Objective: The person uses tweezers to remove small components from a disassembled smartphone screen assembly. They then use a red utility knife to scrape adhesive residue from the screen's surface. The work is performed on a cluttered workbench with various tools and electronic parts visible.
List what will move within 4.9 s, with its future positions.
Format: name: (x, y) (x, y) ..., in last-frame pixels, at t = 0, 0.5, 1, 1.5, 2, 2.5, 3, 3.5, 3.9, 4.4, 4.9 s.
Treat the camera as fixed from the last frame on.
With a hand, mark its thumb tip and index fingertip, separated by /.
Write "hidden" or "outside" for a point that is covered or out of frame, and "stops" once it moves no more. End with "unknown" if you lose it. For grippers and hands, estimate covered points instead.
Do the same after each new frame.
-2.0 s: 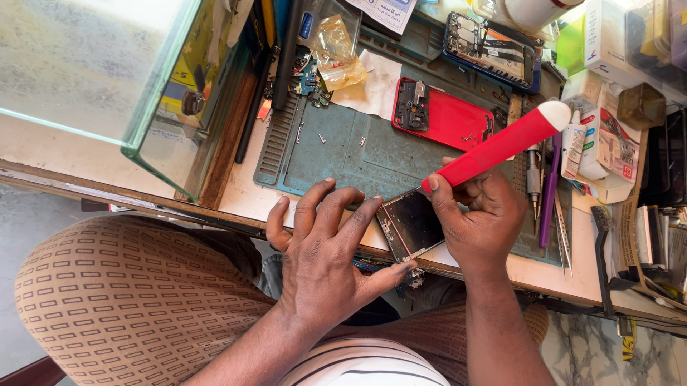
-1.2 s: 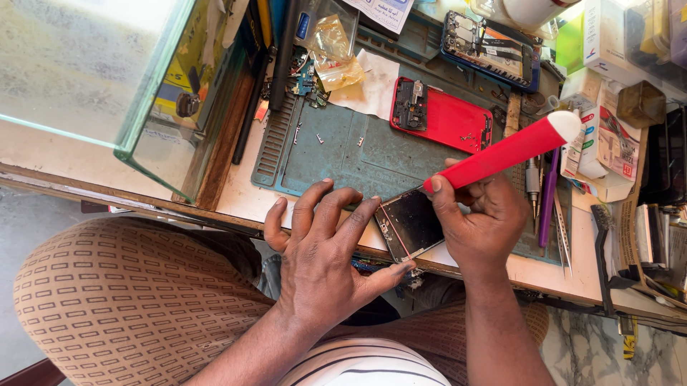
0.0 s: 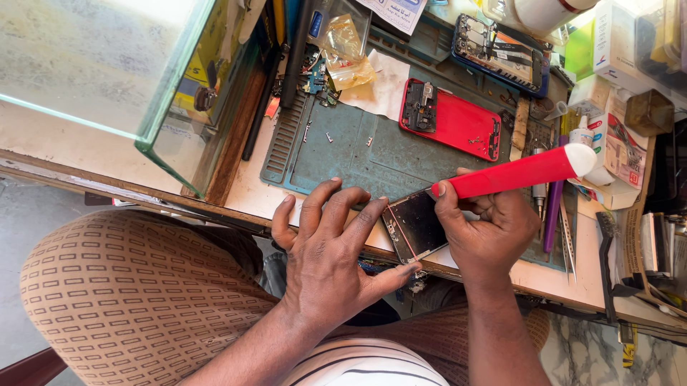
red utility knife: (513, 174) (509, 174) (504, 183) (495, 190) (507, 190) (500, 193) (504, 193) (502, 199) (505, 190) (542, 171) (555, 171)
right hand: (443, 183)/(462, 174) (440, 186)/(458, 179) (434, 195)/(452, 179) (427, 196)/(444, 187) (433, 193)/(453, 182) (427, 197)/(444, 186) (431, 192)/(449, 184) (426, 195)/(442, 191) (431, 189)/(451, 182) (475, 175)/(494, 169) (494, 170)/(511, 172)

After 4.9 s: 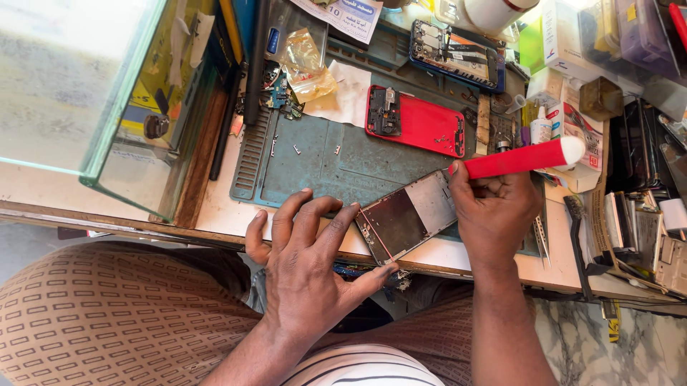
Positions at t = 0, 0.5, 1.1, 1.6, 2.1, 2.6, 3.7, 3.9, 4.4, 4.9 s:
red utility knife: (517, 160) (587, 234) (536, 246) (541, 266) (516, 262) (534, 257) (515, 264) (505, 269) (507, 206) (450, 195)
silver and black phone screen assembly: (410, 217) (425, 226) (457, 225) (467, 221) (440, 219) (427, 242) (417, 271) (422, 279) (456, 228) (428, 213)
left hand: (391, 271)/(352, 209) (411, 293)/(363, 206) (396, 243)/(416, 182) (386, 218)/(422, 210) (380, 217)/(407, 204) (375, 258)/(372, 223) (404, 313)/(402, 262) (424, 318)/(419, 261) (445, 356)/(441, 306) (410, 334)/(409, 291)
right hand: (461, 165)/(477, 165) (534, 200)/(545, 198) (516, 228)/(527, 199) (513, 234)/(530, 226) (483, 234)/(491, 224) (484, 229)/(506, 207) (482, 245)/(487, 220) (457, 260)/(479, 236) (456, 194)/(465, 182) (421, 189)/(421, 172)

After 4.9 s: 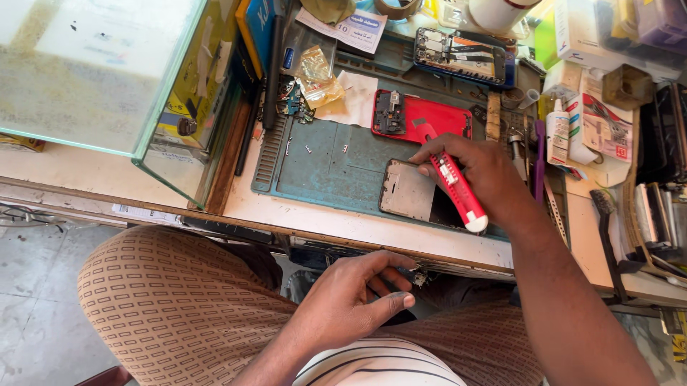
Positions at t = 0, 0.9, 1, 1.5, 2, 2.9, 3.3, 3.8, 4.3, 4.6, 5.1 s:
red utility knife: (452, 178) (436, 171) (432, 168) (404, 161) (398, 173) (400, 173) (395, 188) (399, 178) (398, 183) (398, 184) (395, 190)
silver and black phone screen assembly: (432, 196) (428, 191) (427, 191) (415, 187) (410, 186) (408, 186) (424, 171) (408, 187) (409, 176) (408, 174) (424, 171)
left hand: (408, 302)/(410, 265) (397, 220)/(368, 198) (394, 217)/(367, 196) (393, 206)/(372, 195) (392, 205)/(375, 192) (391, 206)/(373, 198) stops
right hand: (424, 174)/(422, 158) (427, 176)/(424, 156) (415, 173)/(421, 158) (408, 170)/(406, 150) (403, 184)/(397, 163) (405, 183)/(396, 162) (401, 199)/(397, 181) (410, 188)/(403, 171) (408, 191)/(403, 176) (407, 192)/(403, 177) (403, 201)/(400, 184)

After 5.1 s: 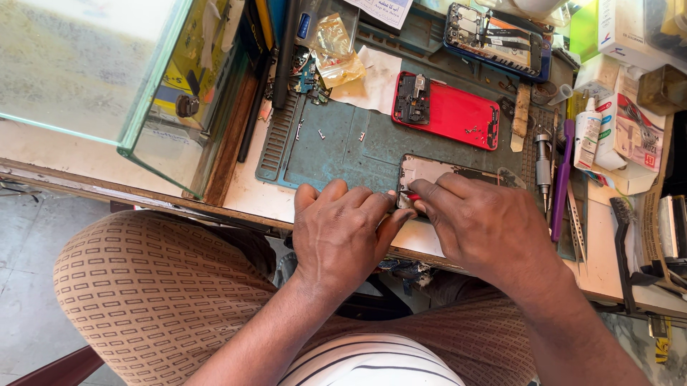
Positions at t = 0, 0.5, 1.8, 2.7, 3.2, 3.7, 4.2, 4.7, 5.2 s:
red utility knife: (413, 197) (415, 202) (412, 209) (451, 203) (591, 194) outside outside outside outside
silver and black phone screen assembly: (445, 177) (445, 177) (446, 180) (451, 183) (451, 190) stops
left hand: (407, 214)/(386, 208) (405, 214)/(387, 206) (401, 212)/(384, 207) (398, 211)/(407, 207) (409, 204)/(404, 195) (421, 198)/(389, 211) (428, 199)/(395, 210) (426, 198)/(394, 208) (417, 183)/(410, 180)
right hand: (422, 210)/(419, 191) (428, 214)/(418, 192) (429, 222)/(413, 199) (449, 210)/(446, 195) (596, 208)/(590, 198) outside outside outside outside

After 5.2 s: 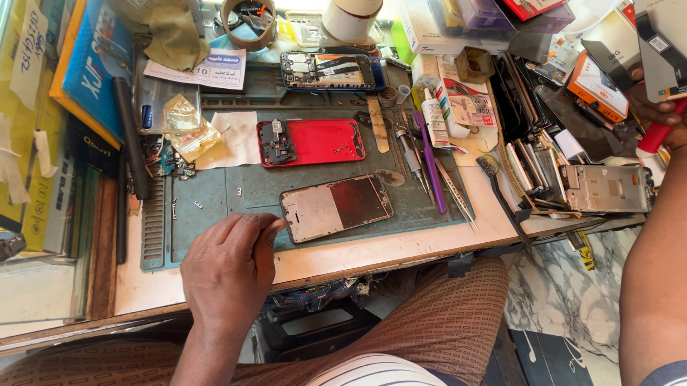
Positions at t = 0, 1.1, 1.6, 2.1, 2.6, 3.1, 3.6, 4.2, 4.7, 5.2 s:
red utility knife: (659, 130) (655, 130) (654, 133) (597, 136) (519, 139) (407, 143) (300, 230) (302, 224) stops
silver and black phone screen assembly: (336, 207) (336, 207) (336, 207) (336, 207) (336, 207) (336, 207) (313, 208) (306, 211) stops
left hand: (277, 223)/(270, 223) (319, 317)/(297, 292) (313, 290)/(296, 280) (312, 287)/(301, 273) (308, 287)/(291, 277) (291, 267)/(251, 239) (288, 269)/(248, 199) (286, 262)/(251, 202) stops
right hand: (624, 85)/(630, 96) (623, 84)/(630, 98) (622, 81)/(630, 96) (615, 74)/(624, 91) (593, 74)/(594, 86) (419, 157)/(404, 147) (289, 240)/(283, 227) (293, 235)/(280, 220) (296, 233)/(283, 221) (298, 230)/(283, 220)

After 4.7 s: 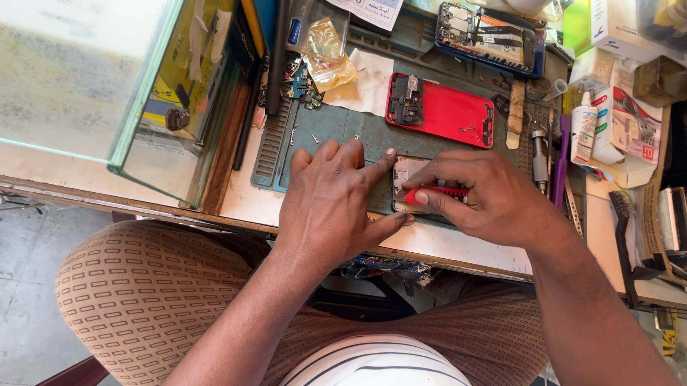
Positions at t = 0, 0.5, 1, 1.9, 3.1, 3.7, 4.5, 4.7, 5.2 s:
red utility knife: (438, 195) (438, 194) (438, 194) (435, 195) (435, 197) (439, 197) (508, 234) stops
silver and black phone screen assembly: (419, 182) (419, 181) (418, 182) (416, 183) (416, 182) (422, 178) (443, 192) stops
left hand: (405, 223)/(388, 151) (406, 223)/(388, 152) (405, 222)/(390, 153) (404, 223)/(387, 153) (402, 222)/(389, 154) (400, 221)/(385, 152) (389, 196)/(377, 199) (382, 193)/(377, 204) (374, 188)/(373, 187)
right hand: (423, 201)/(413, 184) (424, 199)/(413, 183) (424, 201)/(412, 184) (424, 199)/(409, 184) (419, 202)/(408, 186) (422, 202)/(411, 186) (483, 229)/(484, 206) (489, 231)/(491, 209) (492, 234)/(493, 212)

